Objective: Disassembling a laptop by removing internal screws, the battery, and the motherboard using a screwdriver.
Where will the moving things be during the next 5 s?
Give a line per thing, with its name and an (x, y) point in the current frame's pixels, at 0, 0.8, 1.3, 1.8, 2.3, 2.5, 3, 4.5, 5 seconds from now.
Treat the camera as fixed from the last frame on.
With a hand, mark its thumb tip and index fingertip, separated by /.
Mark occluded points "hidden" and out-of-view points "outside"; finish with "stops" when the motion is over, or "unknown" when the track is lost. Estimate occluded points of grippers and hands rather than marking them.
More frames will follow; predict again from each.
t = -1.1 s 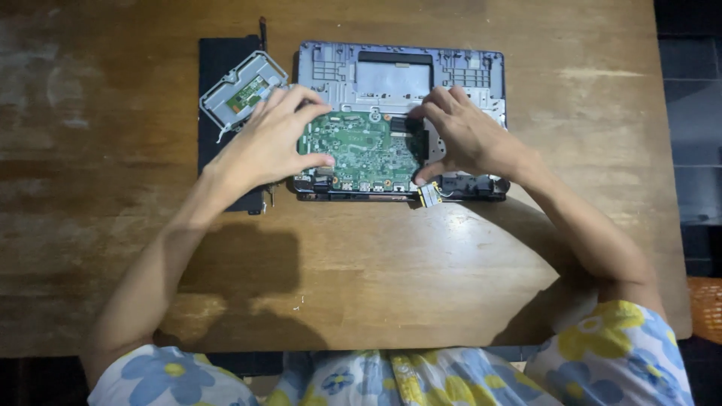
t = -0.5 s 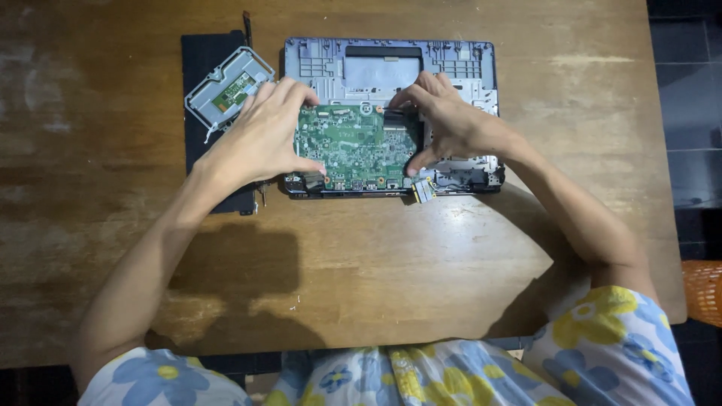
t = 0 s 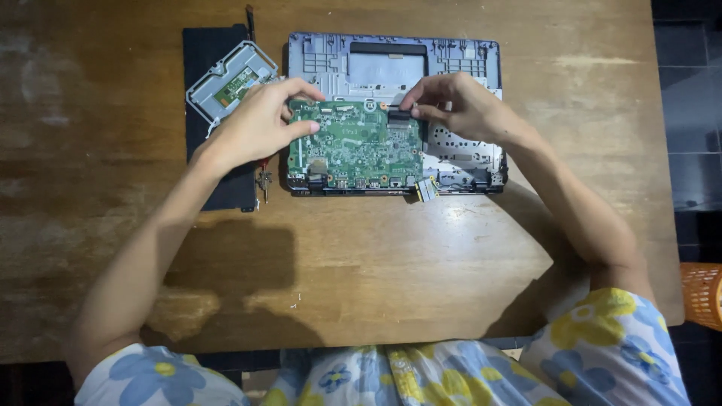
green laptop motherboard: (355, 143) (361, 137) (363, 141) (362, 141) (362, 139) (357, 140) (359, 142) (356, 131) (325, 145)
left hand: (317, 128)/(324, 101) (342, 187)/(335, 105) (336, 194)/(332, 104) (331, 197)/(330, 106) (328, 197)/(332, 104) (326, 202)/(317, 101) (315, 185)/(298, 111) (288, 126)/(276, 98) (276, 156)/(255, 109)
right hand: (411, 115)/(401, 113) (409, 102)/(403, 101) (397, 136)/(399, 120) (391, 126)/(397, 115) (394, 124)/(392, 117) (395, 123)/(395, 119) (413, 126)/(414, 96) (428, 156)/(414, 146) (402, 171)/(396, 165)

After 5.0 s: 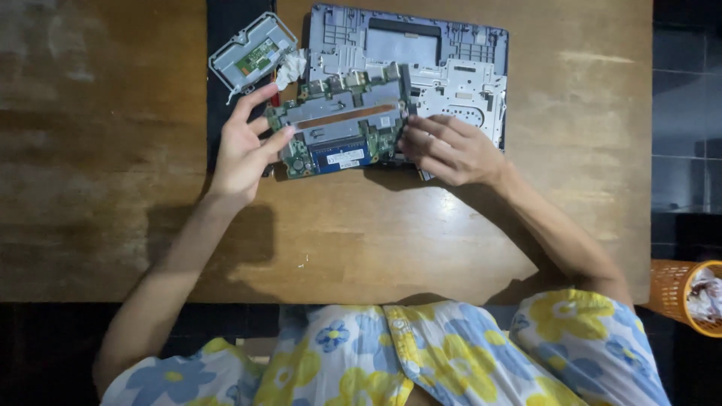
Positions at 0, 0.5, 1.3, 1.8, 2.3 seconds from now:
green laptop motherboard: (341, 122) (374, 124) (380, 116) stops
red-handled screwdriver: (275, 101) (281, 111) (289, 122) (287, 126) (373, 93)
left hand: (294, 130)/(276, 84) (319, 106)/(308, 63) (283, 138)/(274, 139) (286, 141)/(273, 138) (364, 113)/(363, 101)
right hand: (409, 150)/(403, 145) (442, 151)/(438, 151) (441, 154)/(441, 153) (429, 132)/(423, 133) (393, 107)/(378, 57)

